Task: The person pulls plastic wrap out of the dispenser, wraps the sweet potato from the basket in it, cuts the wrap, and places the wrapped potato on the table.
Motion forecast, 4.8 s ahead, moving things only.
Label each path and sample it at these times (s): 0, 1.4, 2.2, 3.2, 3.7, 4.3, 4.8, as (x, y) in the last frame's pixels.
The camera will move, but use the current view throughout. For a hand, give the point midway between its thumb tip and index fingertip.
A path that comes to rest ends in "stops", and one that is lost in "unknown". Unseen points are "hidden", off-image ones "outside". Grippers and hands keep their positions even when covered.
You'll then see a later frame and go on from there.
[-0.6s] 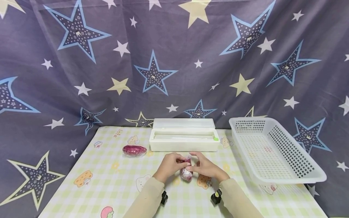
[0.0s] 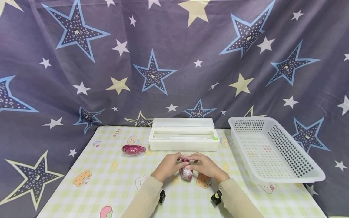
plastic-wrapped purple sweet potato: (187, 169) (185, 169) (184, 167) (182, 164) (183, 161) stops
left hand: (183, 160) (180, 163) (176, 163) (177, 162) (176, 154) (175, 150) (179, 153)
right hand: (182, 161) (181, 159) (186, 161) (184, 159) (183, 154) (183, 154) (186, 152)

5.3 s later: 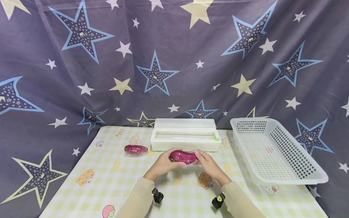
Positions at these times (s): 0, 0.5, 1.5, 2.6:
plastic-wrapped purple sweet potato: (183, 157) (182, 155) (166, 155) (140, 159)
left hand: (179, 155) (176, 153) (155, 153) (127, 156)
right hand: (188, 151) (188, 154) (171, 154) (146, 159)

